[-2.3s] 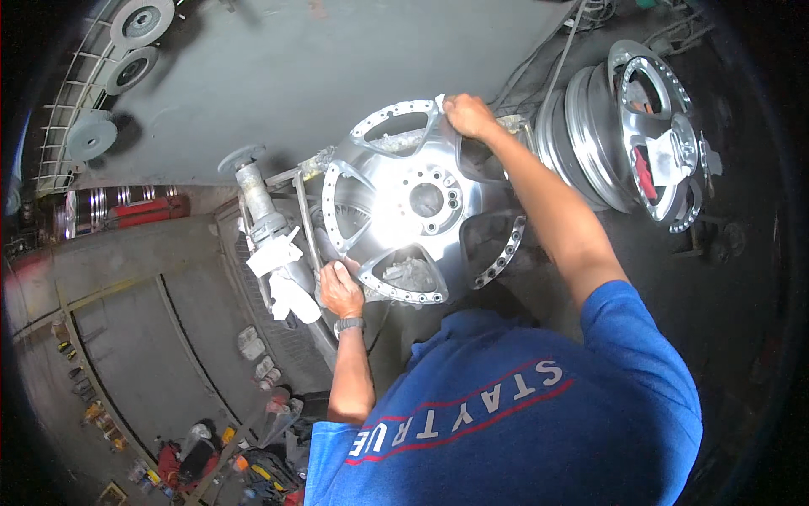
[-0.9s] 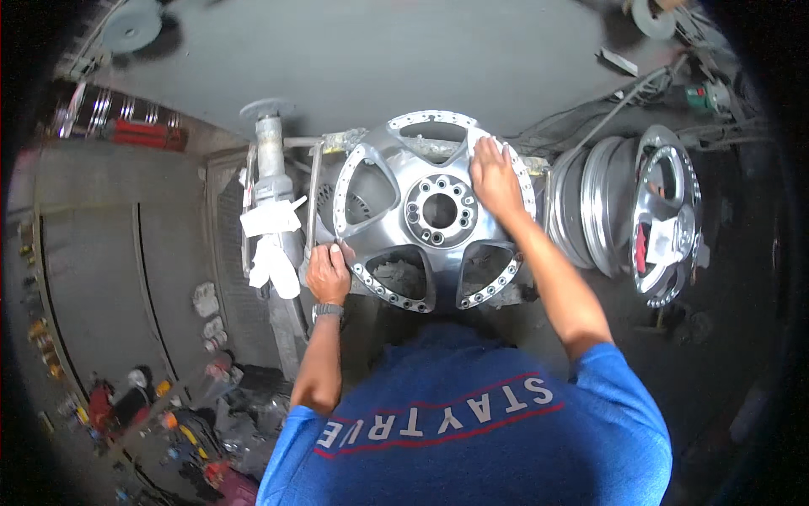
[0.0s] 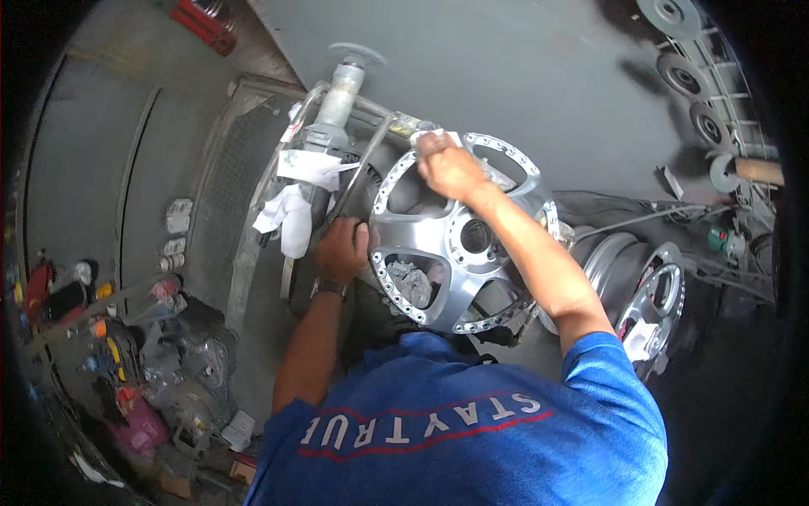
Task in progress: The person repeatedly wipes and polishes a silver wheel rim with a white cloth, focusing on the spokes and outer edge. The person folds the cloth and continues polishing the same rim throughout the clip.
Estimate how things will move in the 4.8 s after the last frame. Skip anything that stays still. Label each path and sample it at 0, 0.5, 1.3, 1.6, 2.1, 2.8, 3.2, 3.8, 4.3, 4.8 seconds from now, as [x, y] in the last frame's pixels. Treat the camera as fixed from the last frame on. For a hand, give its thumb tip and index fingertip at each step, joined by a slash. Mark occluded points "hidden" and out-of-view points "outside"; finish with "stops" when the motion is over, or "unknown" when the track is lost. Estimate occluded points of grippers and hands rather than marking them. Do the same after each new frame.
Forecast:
silver five-spoke wheel rim: [473, 235] [470, 235] [472, 235] [473, 236] [468, 235] [461, 231] [454, 227] stops
white polishing cloth: [436, 137] [535, 170] [423, 141] [534, 167] [467, 132] [531, 201] [512, 207] [527, 186] [511, 199] [515, 151]
right hand: [424, 158]/[425, 139] [543, 172]/[538, 178] [437, 151]/[434, 146] [537, 165]/[535, 167] [475, 142]/[477, 143] [512, 214]/[527, 204] [481, 221]/[503, 203] [507, 199]/[519, 184] [484, 216]/[499, 195] [520, 162]/[514, 164]

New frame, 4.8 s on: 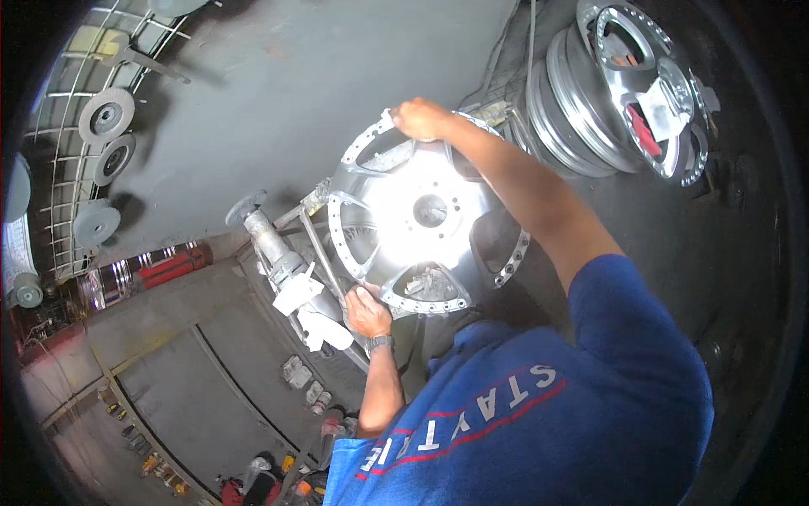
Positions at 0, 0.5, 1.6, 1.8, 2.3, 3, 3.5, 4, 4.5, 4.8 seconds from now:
white polishing cloth: [389, 116] [436, 127] [473, 173] [451, 162] [477, 182] [527, 168] [501, 146] [475, 125] [454, 117] [404, 114]
left hand: [360, 289]/[361, 290] [359, 288]/[361, 290] [370, 284]/[371, 285] [373, 282]/[373, 283] [370, 283]/[357, 275] [321, 238]/[326, 238] [304, 194]/[325, 201] [334, 292]/[360, 291] [343, 298]/[360, 291] [347, 295]/[361, 291]
right hand: [400, 119]/[404, 122] [432, 157]/[434, 137] [464, 202]/[461, 176] [438, 194]/[442, 167] [465, 207]/[467, 183] [527, 178]/[523, 179] [528, 191]/[517, 197] [476, 126]/[477, 133] [462, 124]/[454, 114] [411, 128]/[412, 124]

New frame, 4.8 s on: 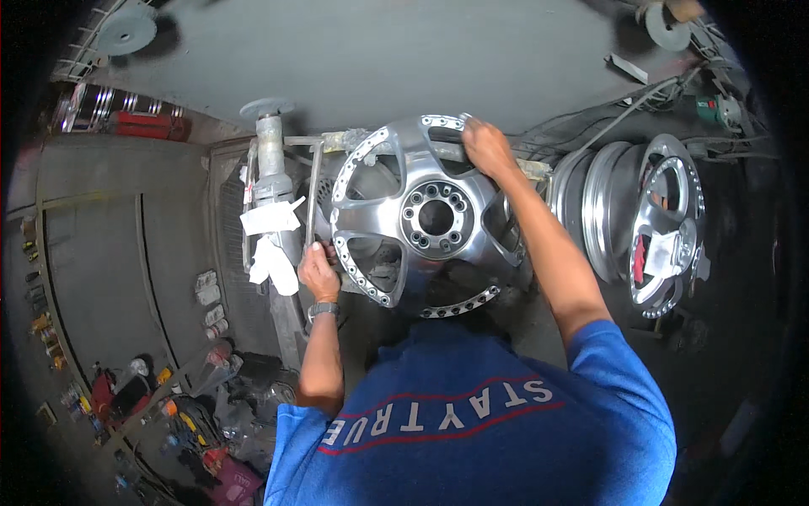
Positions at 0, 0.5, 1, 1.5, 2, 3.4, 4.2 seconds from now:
white polishing cloth: [464, 120] [432, 117] [483, 165] [437, 163] [405, 176] [505, 156] [488, 171]
right hand: [463, 135]/[464, 132] [440, 124]/[446, 129] [478, 191]/[479, 169] [431, 198]/[432, 173] [414, 209]/[409, 182] [491, 170]/[491, 155] [472, 200]/[476, 177]

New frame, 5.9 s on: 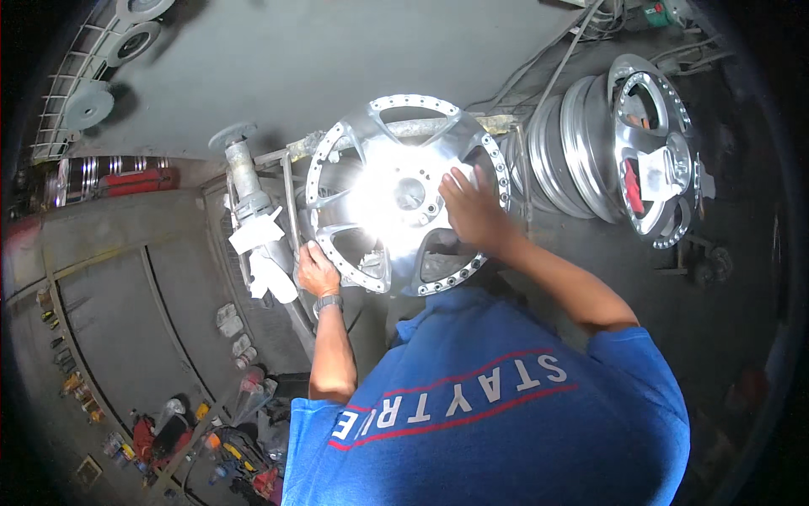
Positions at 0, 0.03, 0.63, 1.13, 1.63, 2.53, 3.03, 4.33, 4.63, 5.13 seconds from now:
white polishing cloth: [461, 175] [461, 176] [455, 146] [455, 177] [457, 148] [451, 142] [468, 125] [512, 194] [447, 99] [460, 208]
right hand: [453, 208]/[443, 184] [454, 212]/[442, 188] [452, 177]/[446, 154] [443, 206]/[437, 182] [448, 177]/[440, 155] [434, 171]/[432, 148] [466, 141]/[469, 130] [516, 186]/[515, 187] [454, 110]/[455, 106] [488, 203]/[471, 192]

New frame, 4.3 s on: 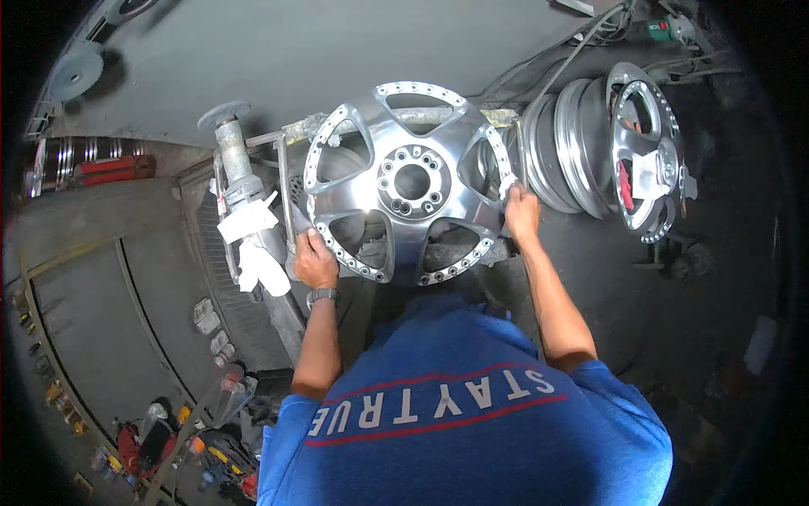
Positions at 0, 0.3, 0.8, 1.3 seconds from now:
silver five-spoke wheel rim: [411, 182] [414, 182] [415, 180] [400, 221]
white polishing cloth: [508, 187] [451, 90] [467, 198] [436, 264]
left hand: [311, 230]/[313, 233] [315, 228]/[315, 231] [319, 226]/[317, 230] [427, 278]/[417, 243]
right hand: [514, 180]/[510, 180] [458, 101]/[457, 98] [497, 195]/[478, 183] [445, 247]/[443, 227]

